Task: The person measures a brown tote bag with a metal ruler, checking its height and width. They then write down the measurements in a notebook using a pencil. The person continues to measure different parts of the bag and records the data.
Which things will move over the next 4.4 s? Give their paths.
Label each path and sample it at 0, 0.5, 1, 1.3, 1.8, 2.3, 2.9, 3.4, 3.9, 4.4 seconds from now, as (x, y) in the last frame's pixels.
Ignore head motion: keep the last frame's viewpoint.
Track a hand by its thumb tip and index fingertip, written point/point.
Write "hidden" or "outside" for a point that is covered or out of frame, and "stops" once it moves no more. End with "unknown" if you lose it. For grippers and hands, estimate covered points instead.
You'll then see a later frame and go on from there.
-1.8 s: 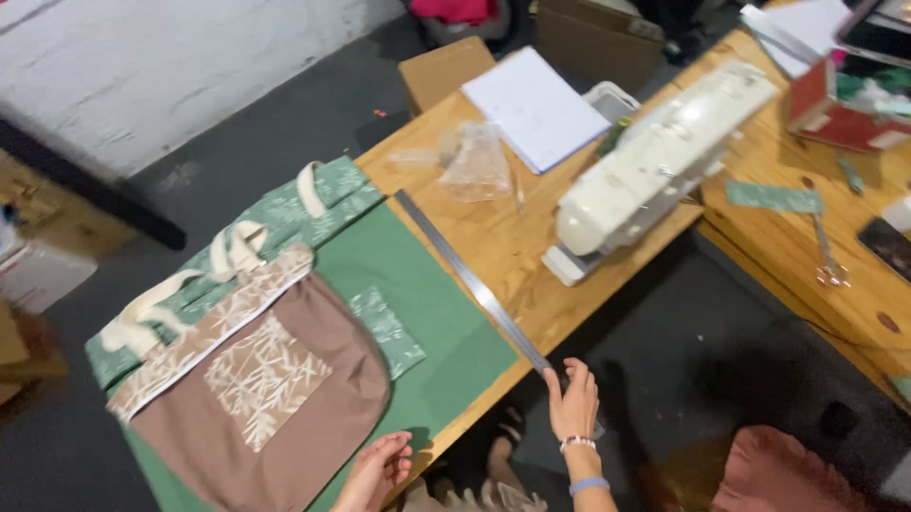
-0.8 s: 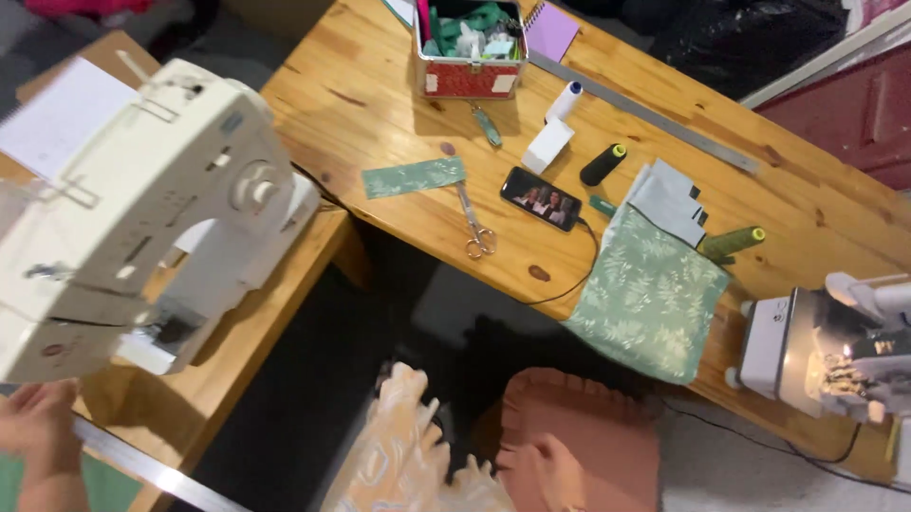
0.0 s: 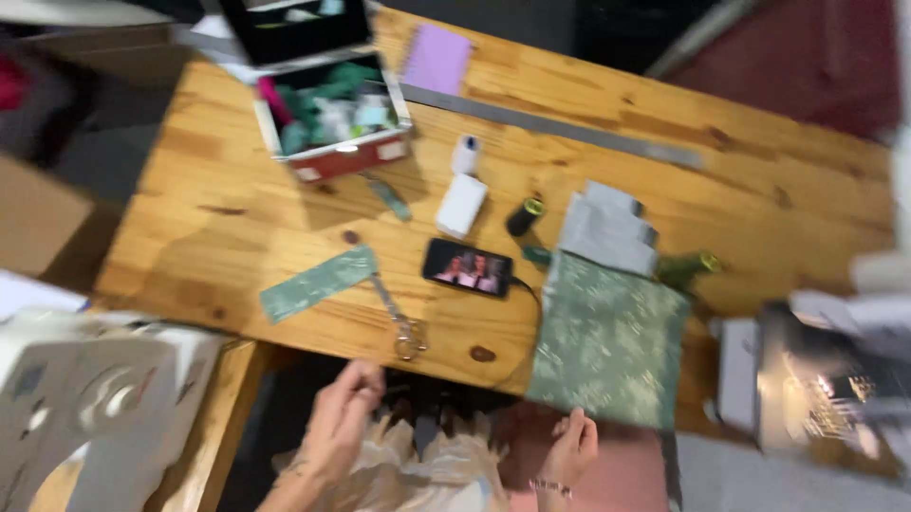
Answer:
orange pen with clear cap: hidden (328, 374) outside outside outside (110, 280) (227, 253) (434, 204) (526, 324) (234, 495)
white spiral notebook with blue edge: (36, 294) (36, 294) (36, 294) (36, 294) (36, 294) (1, 339) outside (223, 146) (383, 282) outside
left hand: (373, 388)/(381, 390) (301, 470)/(300, 476) outside outside outside outside outside (44, 216)/(64, 182) (328, 343)/(346, 309) outside
right hand: (577, 407)/(564, 425) (288, 418)/(282, 430) outside outside outside (71, 303)/(97, 292) outside (391, 222)/(400, 211) (498, 345)/(518, 352) outside

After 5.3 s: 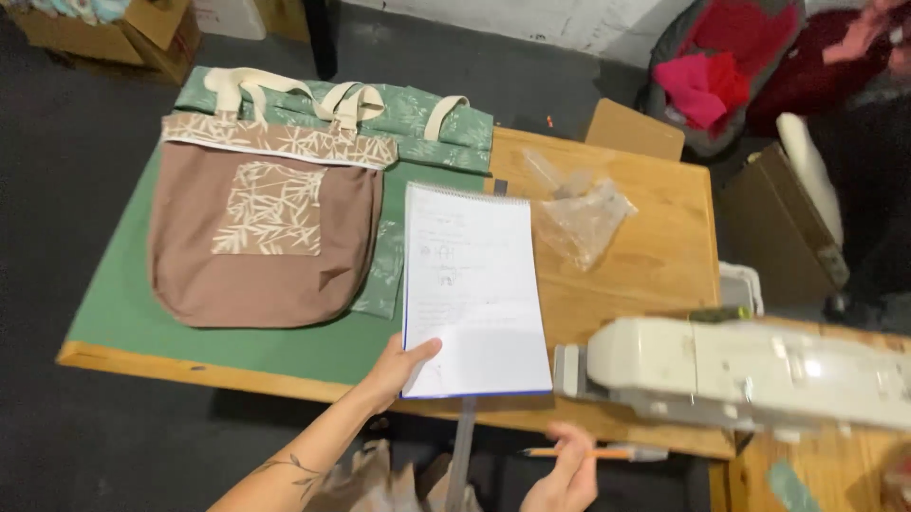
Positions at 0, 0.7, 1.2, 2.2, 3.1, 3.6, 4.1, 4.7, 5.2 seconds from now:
orange pen with clear cap: (595, 454) (501, 378) (495, 376) (486, 385) (460, 377) (497, 384) (490, 380) (489, 385) (496, 382)
left hand: (439, 341)/(443, 325) (419, 359)/(423, 326) (418, 362)/(418, 340) (415, 367)/(414, 353) stops
right hand: (578, 440)/(551, 427) (465, 358)/(466, 361) (462, 357)/(462, 358) (453, 367)/(451, 366) (429, 365)/(427, 364) (459, 361)/(460, 364) (458, 359)/(457, 358) (459, 363)/(456, 362) (467, 354)/(465, 356)

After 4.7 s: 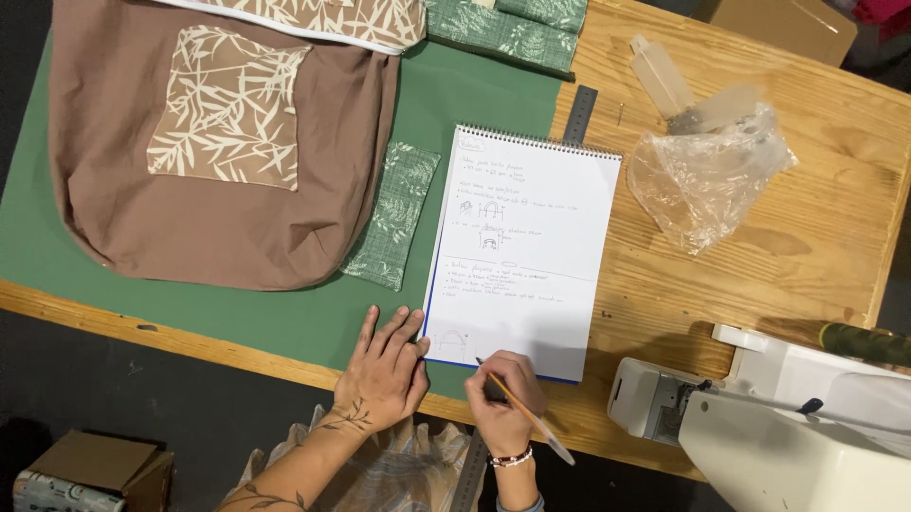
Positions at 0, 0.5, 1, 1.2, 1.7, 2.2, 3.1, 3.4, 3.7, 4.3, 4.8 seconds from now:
orange pen with clear cap: (524, 410) (534, 407) (530, 418) (544, 418) (543, 418) (540, 416) (544, 404) (552, 405) (547, 404) (544, 407) (559, 402)
right hand: (485, 367)/(481, 368) (499, 357)/(496, 362) (492, 372)/(487, 377) (502, 368)/(500, 373) (507, 368)/(501, 377) (515, 362)/(507, 382) (498, 361)/(496, 364) (507, 359)/(508, 357) (503, 359)/(504, 358) (511, 360)/(506, 362) (512, 359)/(514, 359)

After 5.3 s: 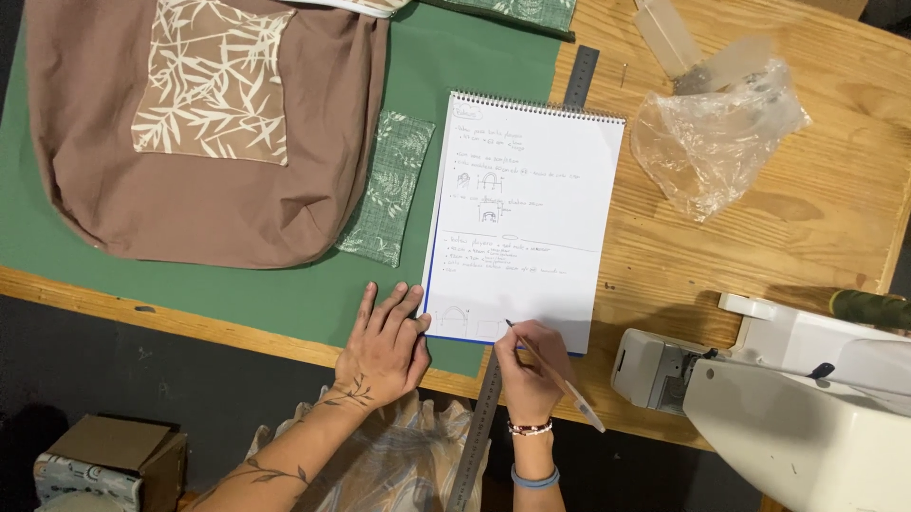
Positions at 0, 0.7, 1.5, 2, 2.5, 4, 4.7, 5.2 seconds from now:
orange pen with clear cap: (554, 374) (557, 374) (559, 378) (592, 388) (539, 391) (538, 386) stops
right hand: (519, 334)/(511, 344) (517, 329)/(512, 336) (517, 333)/(516, 333) (536, 345)/(544, 350) (493, 347)/(493, 350) stops

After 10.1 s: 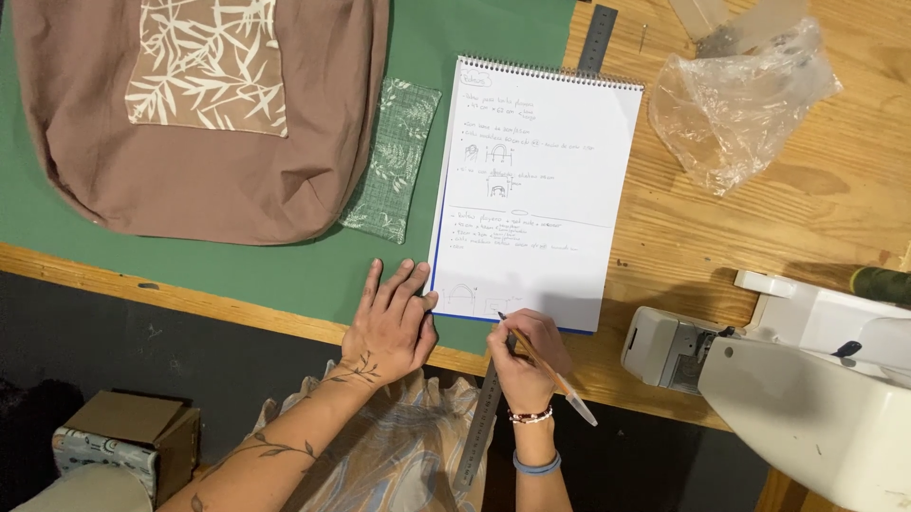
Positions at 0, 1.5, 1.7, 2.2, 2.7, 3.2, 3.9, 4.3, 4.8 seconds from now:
orange pen with clear cap: (547, 368) (604, 327) stops
brown tote bag with leaf-print pocket: (205, 81) (205, 81) (205, 81) (205, 81) (205, 81) (149, 68) (188, 121) (199, 133) (210, 132)
left hand: (433, 315)/(437, 299) (329, 436)/(335, 442) (338, 441)/(348, 448) (304, 384)/(315, 381) (20, 167)/(46, 167) outside (53, 58)/(15, 31) (35, 44)/(31, 55) (68, 79)/(67, 88)
right hand: (502, 321)/(503, 326) (529, 400)/(530, 404) (519, 391)/(522, 395) (510, 377)/(542, 388) (359, 284)/(367, 282) (217, 214)/(222, 220) (339, 206)/(352, 213) (345, 188)/(356, 191) (373, 198)/(373, 200)

